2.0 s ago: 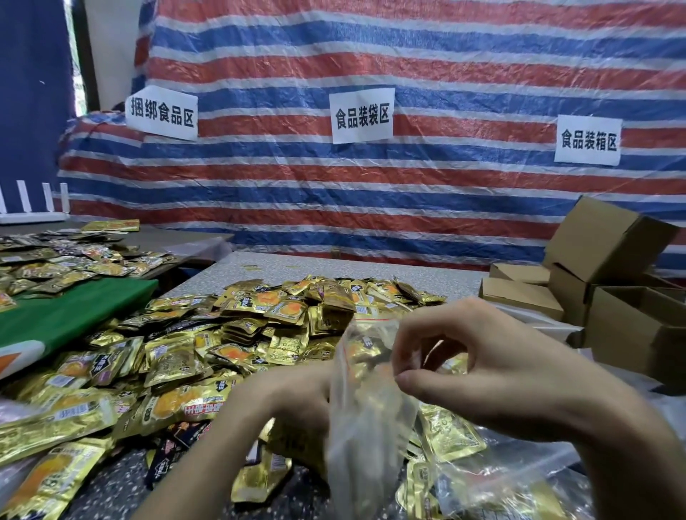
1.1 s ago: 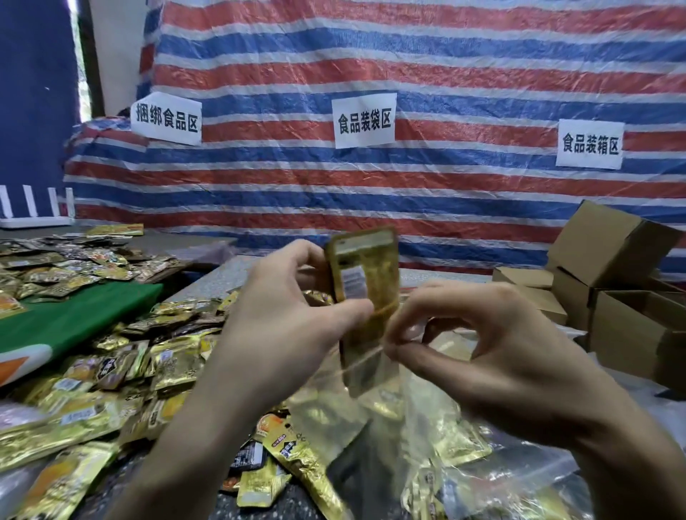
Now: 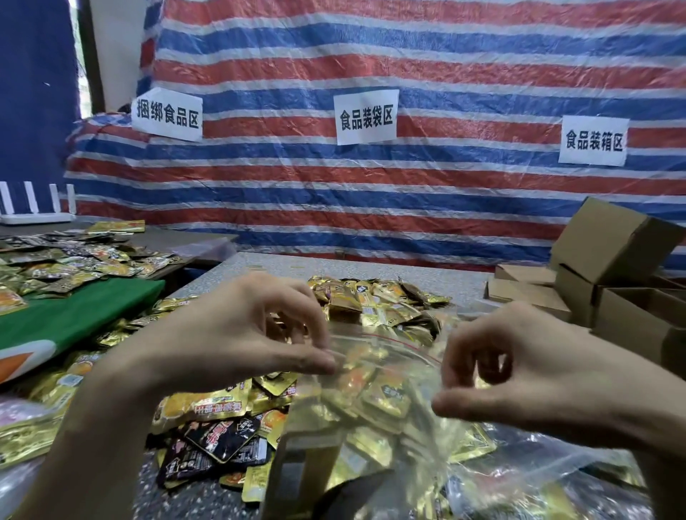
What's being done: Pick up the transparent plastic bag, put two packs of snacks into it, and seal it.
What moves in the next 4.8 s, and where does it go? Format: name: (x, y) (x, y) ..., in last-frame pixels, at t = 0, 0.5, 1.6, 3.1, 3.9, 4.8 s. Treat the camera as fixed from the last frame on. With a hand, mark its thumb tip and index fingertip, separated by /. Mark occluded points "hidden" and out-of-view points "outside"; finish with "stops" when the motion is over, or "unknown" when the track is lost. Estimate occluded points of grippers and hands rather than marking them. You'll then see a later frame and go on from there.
transparent zip bag: (359, 429) (343, 428) (356, 431) (362, 450) (343, 435) (355, 428)
dark gold snack pack: (354, 496) (337, 490) (365, 504) hidden (362, 503) (364, 497)
gold snack pack with barcode: (300, 472) (285, 472) (304, 473) (319, 488) (294, 482) (294, 468)
left hand: (344, 366)/(334, 363) (283, 348)/(301, 327) (320, 353)/(315, 353) (358, 373)/(338, 396) (315, 350)/(310, 369) (299, 330)/(289, 350)
right hand: (421, 404)/(447, 402) (410, 399)/(412, 393) (407, 407)/(382, 323) (343, 368)/(349, 375) (401, 369)/(410, 376) (458, 379)/(466, 386)

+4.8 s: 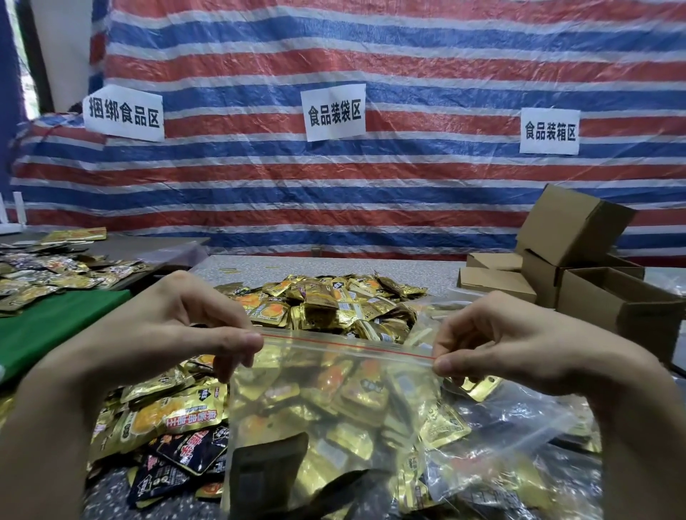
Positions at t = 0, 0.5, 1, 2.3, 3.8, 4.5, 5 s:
transparent zip bag: (327, 427) (336, 381) (490, 191) hidden hidden hidden hidden
dark gold snack pack: (338, 495) (337, 435) hidden hidden hidden hidden hidden
gold snack pack with barcode: (265, 475) (281, 414) hidden hidden hidden hidden hidden
transparent zip bag: hidden hidden hidden outside (334, 401) (408, 413) (374, 374)
left hand: (262, 333)/(256, 354) (295, 286)/(298, 302) (445, 142)/(447, 149) outside (304, 326)/(318, 352) (407, 316)/(404, 353) (320, 292)/(324, 319)
right hand: (427, 368)/(435, 375) (398, 425)/(433, 415) (479, 327)/(494, 362) (427, 369)/(378, 345) (426, 355)/(396, 341) (406, 365)/(403, 356) (442, 335)/(403, 322)

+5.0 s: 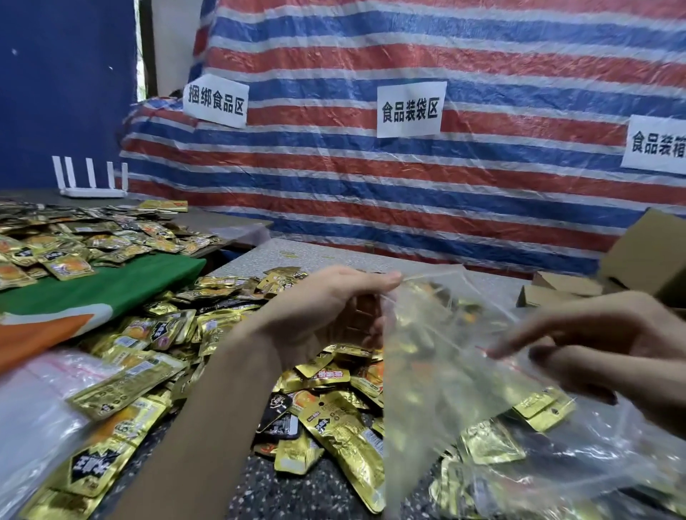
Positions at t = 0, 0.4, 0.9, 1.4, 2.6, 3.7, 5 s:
transparent zip bag: (445, 375) (444, 381) (480, 395) (456, 420) (416, 445) (418, 421) (440, 440)
long gold snack pack: (348, 445) (348, 445) (375, 451) (369, 272) (416, 364) (416, 468) (456, 487)
left hand: (406, 286)/(403, 313) (396, 337)/(389, 358) (353, 457)/(382, 415) (372, 279)/(365, 268) (421, 361)/(423, 312) (360, 394)/(356, 387) (356, 297)/(362, 303)
right hand: (540, 348)/(486, 329) (515, 383)/(498, 392) (521, 347)/(495, 380) (467, 396)/(461, 374) (464, 347)/(450, 355) (476, 381)/(462, 367) (491, 393)/(486, 389)

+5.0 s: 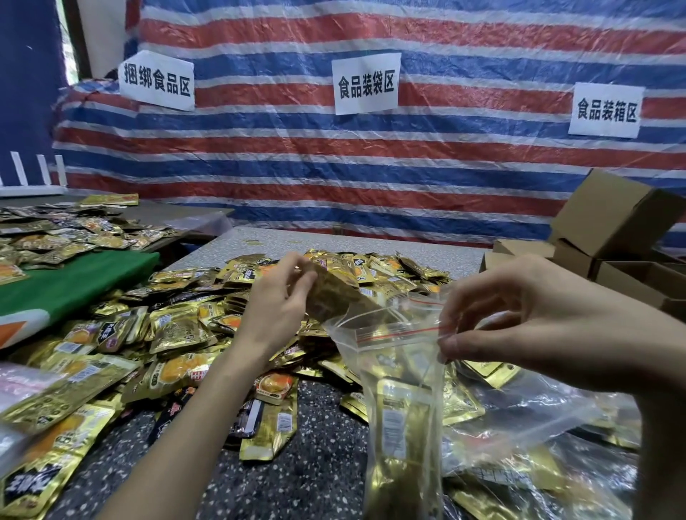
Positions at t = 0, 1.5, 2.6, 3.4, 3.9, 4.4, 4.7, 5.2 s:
transparent zip bag: (397, 407) (395, 399) (381, 411) (357, 401) (359, 398) (363, 391) (306, 404) (348, 397)
long gold snack pack: (399, 450) (398, 446) (380, 453) (340, 448) (345, 435) (341, 425) (306, 445) (327, 425)
gold and orange snack pack: (338, 300) (332, 384) stops
shiny gold snack pack: hidden (328, 248) (397, 459) (378, 454) (383, 445) (384, 444) (313, 461) (335, 460)
left hand: (312, 275)/(318, 281) (293, 222)/(308, 238) (382, 344)/(368, 352) (319, 322)/(336, 300) (297, 317)/(298, 319) (284, 296)/(293, 289) (302, 310)/(301, 314) (315, 302)/(317, 302)
right hand: (436, 353)/(432, 350) (433, 354)/(430, 353) (403, 337)/(421, 346) (432, 363)/(434, 356) (446, 358)/(426, 342) (475, 344)/(448, 311) (456, 348)/(430, 313) (386, 339)/(368, 314)

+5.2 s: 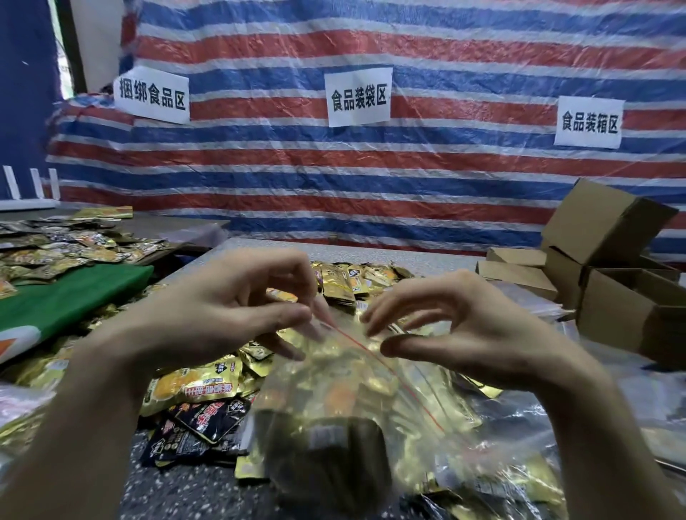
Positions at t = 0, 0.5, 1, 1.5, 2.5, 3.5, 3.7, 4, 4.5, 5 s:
transparent zip bag: (343, 413) (343, 424) (342, 427) (317, 434) (276, 420) (295, 415) (297, 411) (301, 400) (299, 416) (456, 315)
long gold snack pack: (322, 442) (311, 449) (312, 452) (300, 465) (268, 445) (275, 441) (277, 435) (281, 425) (289, 446) (455, 334)
shiny gold snack pack: (330, 477) (321, 485) (317, 489) (316, 499) (281, 482) (293, 477) (295, 470) (298, 457) (314, 474) (464, 350)
left hand: (309, 317)/(311, 317) (345, 326)/(340, 329) (348, 330)/(337, 353) (340, 322)/(323, 347) (309, 314)/(299, 342) (288, 308)/(285, 335) (283, 304)/(280, 329) (280, 296)/(278, 324) (331, 304)/(332, 325) (411, 318)/(415, 280)
right hand: (380, 352)/(362, 327) (338, 338)/(344, 343) (342, 342)/(341, 351) (343, 340)/(337, 343) (352, 345)/(355, 345) (416, 371)/(408, 372) (414, 364)/(406, 363) (411, 353)/(404, 352) (349, 431)/(336, 398) (485, 284)/(484, 272)

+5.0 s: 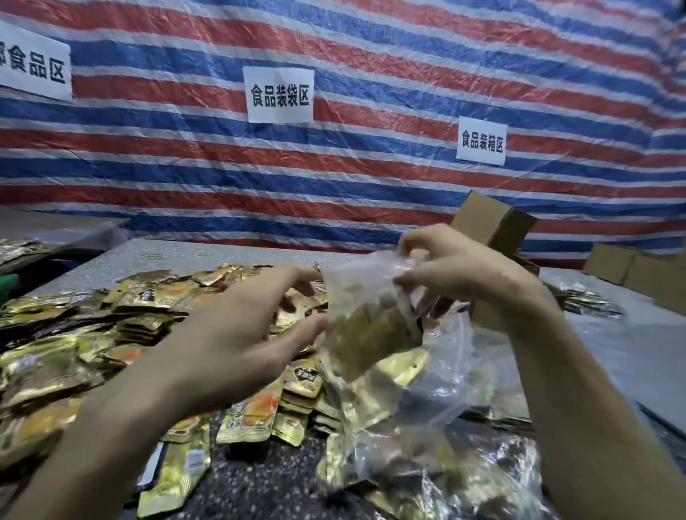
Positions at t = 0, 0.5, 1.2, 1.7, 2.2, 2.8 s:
transparent zip bag: (370, 313) (492, 362) (490, 354) hidden hidden hidden
left hand: (325, 321)/(330, 282) (401, 348)/(402, 310) (335, 281)/(338, 270) (144, 408)/(134, 393) outside outside
right hand: (394, 283)/(394, 272) (448, 294)/(452, 300) (306, 249)/(299, 262) (219, 360)/(221, 354) (201, 429)/(197, 424) (207, 364)/(203, 381)

